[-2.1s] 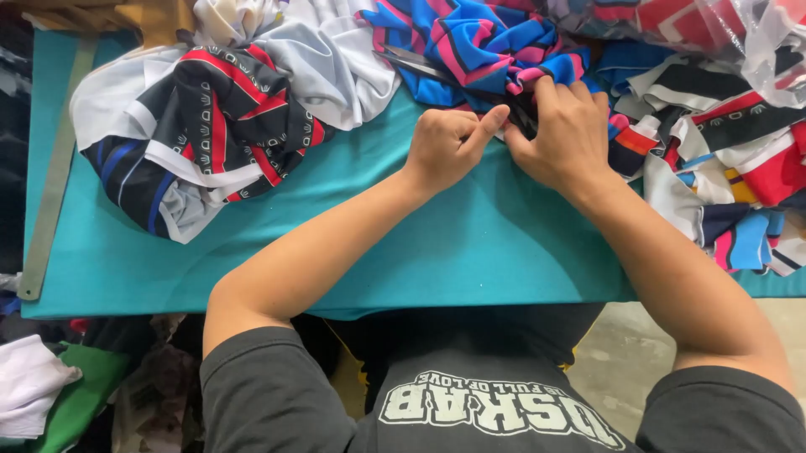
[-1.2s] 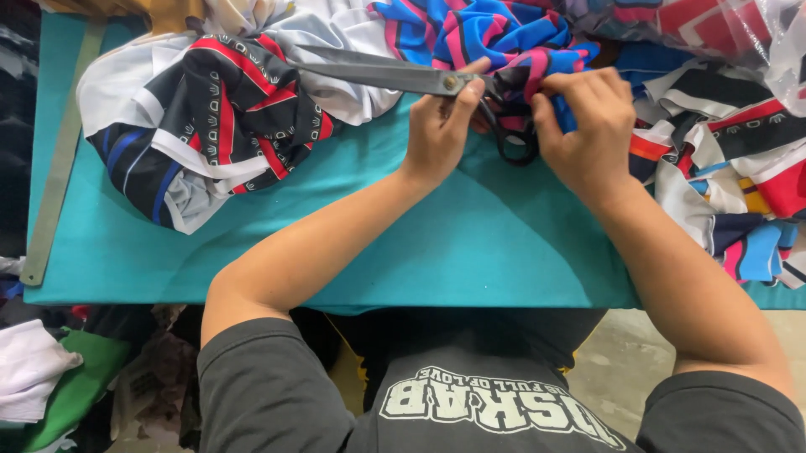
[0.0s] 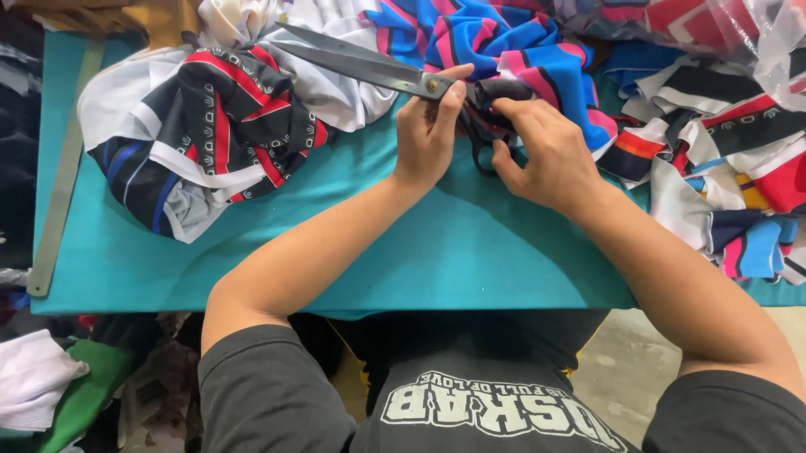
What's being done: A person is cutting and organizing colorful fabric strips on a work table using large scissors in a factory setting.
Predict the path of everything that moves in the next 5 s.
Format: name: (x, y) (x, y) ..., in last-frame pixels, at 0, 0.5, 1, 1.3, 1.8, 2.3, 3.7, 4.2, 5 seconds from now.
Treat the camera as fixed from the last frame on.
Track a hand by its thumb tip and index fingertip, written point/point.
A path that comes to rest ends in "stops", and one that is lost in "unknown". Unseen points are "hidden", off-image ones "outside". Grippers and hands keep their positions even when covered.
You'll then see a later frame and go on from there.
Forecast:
large black-handled tailor scissors: (433, 86) (475, 98) (588, 30) (550, 63) (603, 40) (580, 35) (552, 36) (540, 31) (535, 30)
blue and pink striped fabric: (504, 53) (504, 53) (486, 53) (484, 62) (485, 66) (482, 69) (489, 78) stops
left hand: (457, 88)/(472, 72) (494, 117)/(502, 80) (486, 106)/(483, 102) (493, 119)/(513, 116) (507, 152)/(503, 125) (492, 135)/(500, 131) (477, 151)/(479, 168) stops
right hand: (498, 139)/(496, 105) (487, 169)/(512, 71) (538, 76)/(639, 12) (510, 123)/(556, 54) (553, 75)/(615, 25) (536, 86)/(591, 30) (530, 96)/(568, 32) (530, 100)/(562, 36) (528, 103)/(558, 37)

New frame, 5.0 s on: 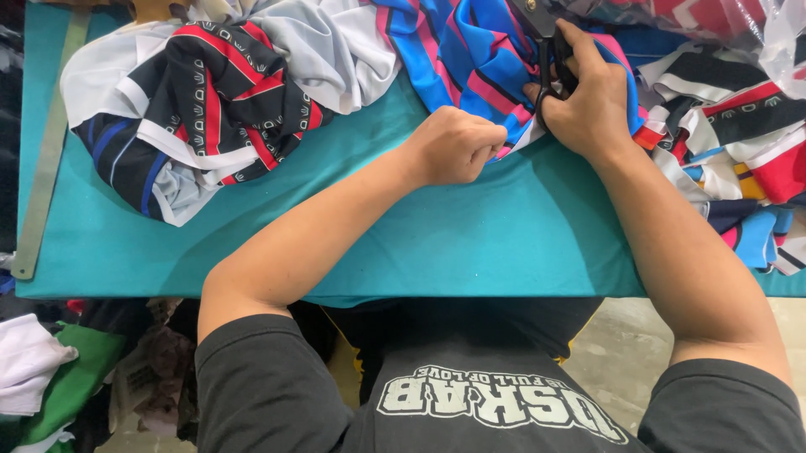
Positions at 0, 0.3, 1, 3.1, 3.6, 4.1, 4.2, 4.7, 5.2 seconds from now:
large black-handled tailor scissors: (536, 15) (549, 16) (507, 24) (635, 20) (532, 16) (555, 16) (567, 20) (564, 19) (544, 14)
blue and pink striped fabric: (485, 60) (486, 61) (488, 67) (480, 87) (444, 58) (444, 51) (443, 50) (448, 62) (449, 62)
left hand: (478, 139)/(478, 156) (473, 130)/(479, 147) (484, 162)/(483, 174) (399, 12)/outside outside/(298, 7) (368, 69)/(360, 82) (356, 51)/(369, 74) (406, 107)/(427, 97) (400, 93)/(405, 112)
right hand: (527, 91)/(559, 22) (533, 85)/(568, 19) (516, 99)/(535, 27) (586, 40)/outside (523, 85)/(558, 21) (527, 78)/(567, 24) (531, 76)/(576, 26) (527, 87)/(569, 39) (515, 93)/(552, 42)

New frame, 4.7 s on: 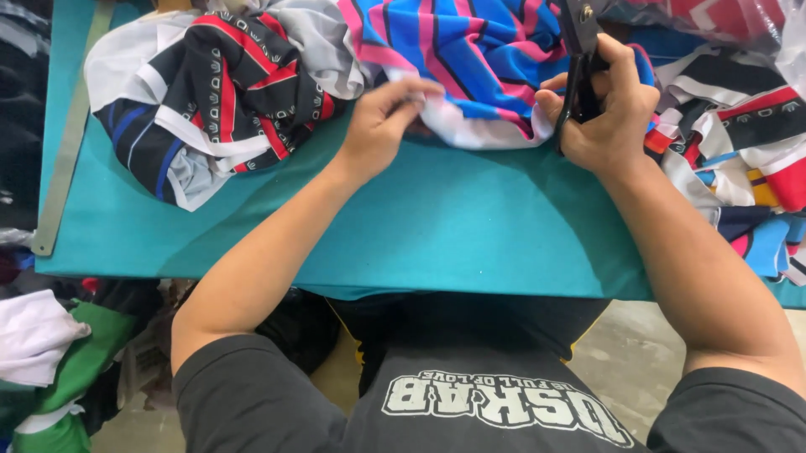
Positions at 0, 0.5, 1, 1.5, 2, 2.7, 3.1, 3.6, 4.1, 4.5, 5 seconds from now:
large black-handled tailor scissors: (583, 20) (563, 15) (532, 22) (526, 26) (525, 25) (538, 21) (649, 16) (586, 15) (609, 10) (638, 10) (588, 13)
left hand: (420, 104)/(442, 95) (415, 90)/(418, 109) (421, 117)/(415, 111) (421, 114)/(420, 112) (420, 113)/(420, 111) (398, 84)/(392, 61) (414, 102)/(397, 37) (420, 114)/(428, 86) (417, 112)/(422, 72) (410, 92)/(400, 51) (408, 96)/(402, 61)
right hand: (542, 88)/(587, 40) (530, 93)/(570, 44) (524, 101)/(553, 47) (522, 102)/(550, 50) (521, 102)/(548, 51) (529, 96)/(560, 45) (595, 51)/(661, 21) (549, 72)/(596, 26) (560, 61)/(621, 23) (587, 45)/(652, 6) (557, 75)/(602, 24)

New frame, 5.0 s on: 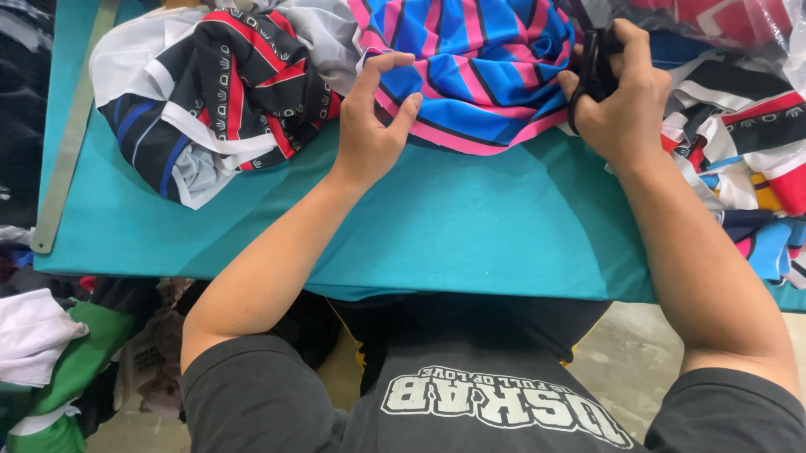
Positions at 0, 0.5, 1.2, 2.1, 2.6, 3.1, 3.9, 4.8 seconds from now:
large black-handled tailor scissors: (594, 16) (570, 16) (651, 22) (574, 13) (548, 19) (546, 20) (562, 14) (540, 42)
blue and pink striped fabric: (469, 70) (469, 79) (485, 91) (477, 88) (473, 88) stops
left hand: (416, 95)/(411, 60) (418, 102)/(417, 66) (401, 116)/(430, 88) (412, 107)/(417, 62) (421, 108)/(426, 78) (401, 90)/(405, 54) (413, 102)/(412, 58) (389, 100)/(418, 62)
right hand: (563, 77)/(608, 27) (553, 89)/(590, 36) (592, 52)/(657, 15) (555, 86)/(598, 30) (574, 100)/(583, 39) (572, 99)/(580, 42) (550, 87)/(589, 35) (528, 122)/(551, 64)

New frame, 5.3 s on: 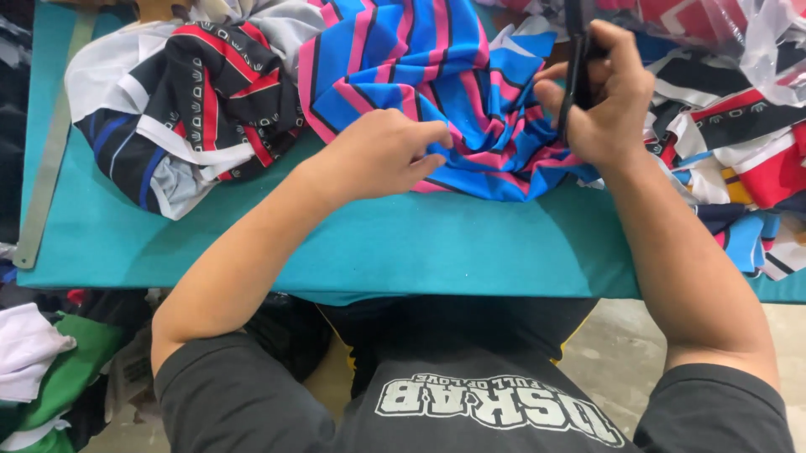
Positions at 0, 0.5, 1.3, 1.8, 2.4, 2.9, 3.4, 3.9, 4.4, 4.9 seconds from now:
large black-handled tailor scissors: (578, 23) (565, 16) (560, 21) (561, 19) (589, 16) (541, 15) (531, 16) (574, 17) (534, 15) (527, 15)
blue and pink striped fabric: (441, 96) (437, 96) (441, 98) (439, 97) (440, 99) (438, 102) (435, 104) (451, 112) stops
left hand: (439, 161)/(445, 146) (481, 175)/(481, 175) (481, 171)/(484, 174) (494, 191)/(480, 176) (499, 209)/(500, 183) (502, 208)/(493, 203) (503, 208)/(486, 201) (501, 240)/(481, 233) (504, 219)/(481, 212) (505, 220)/(479, 210)
right hand: (537, 83)/(582, 28) (537, 75)/(573, 27) (534, 78)/(572, 30) (534, 78)/(571, 26) (548, 63)/(592, 13) (522, 87)/(555, 35) (520, 92)/(549, 38) (548, 74)/(586, 22) (526, 92)/(555, 37) (524, 94)/(550, 38)

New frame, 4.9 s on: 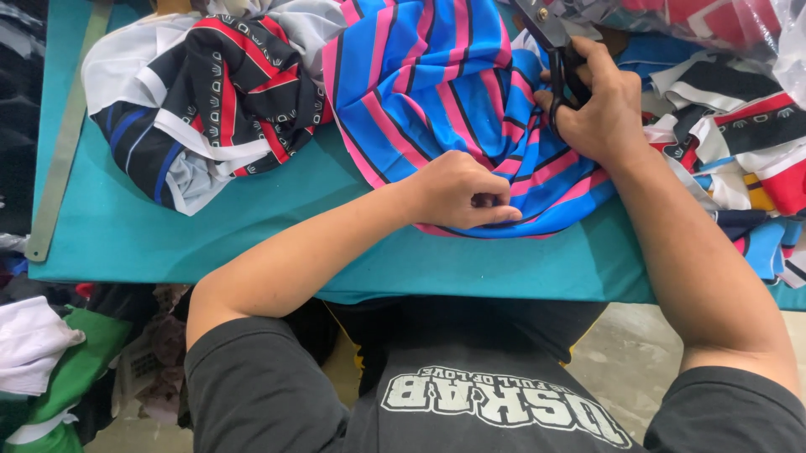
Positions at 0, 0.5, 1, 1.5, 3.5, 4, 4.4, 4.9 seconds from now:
large black-handled tailor scissors: (543, 16) (549, 20) (572, 15) (545, 17) (697, 25) (564, 28) (531, 34) (641, 34)
blue and pink striped fabric: (463, 116) (465, 120) (467, 118) (467, 119) (489, 127) (485, 95) (470, 87) (477, 72)
left hand: (518, 221)/(491, 211) (490, 121)/(474, 133) (494, 130)/(479, 141) (492, 124)/(476, 138) (455, 82)/(438, 67) (427, 42)/(419, 32) (489, 142)/(488, 137) (403, 64)/(394, 65)
right hand: (537, 95)/(565, 40) (529, 101)/(571, 48) (546, 86)/(586, 34) (534, 96)/(567, 42) (639, 32)/(700, 9) (547, 94)/(592, 36) (545, 108)/(570, 54) (599, 56)/(647, 15)

